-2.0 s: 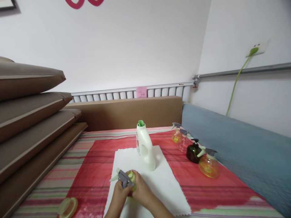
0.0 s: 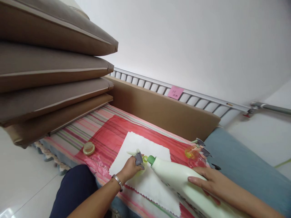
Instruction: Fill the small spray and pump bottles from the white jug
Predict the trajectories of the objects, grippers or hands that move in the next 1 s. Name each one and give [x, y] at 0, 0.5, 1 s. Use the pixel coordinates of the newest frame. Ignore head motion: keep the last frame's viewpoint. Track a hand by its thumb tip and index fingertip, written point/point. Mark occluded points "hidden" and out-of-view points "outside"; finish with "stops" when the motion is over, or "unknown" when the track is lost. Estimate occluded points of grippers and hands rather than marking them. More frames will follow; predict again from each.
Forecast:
white jug with green spout: [193, 189] [198, 188] [202, 186]
right hand: [186, 176]/[195, 186] [185, 174]/[193, 180] [183, 170]/[191, 175]

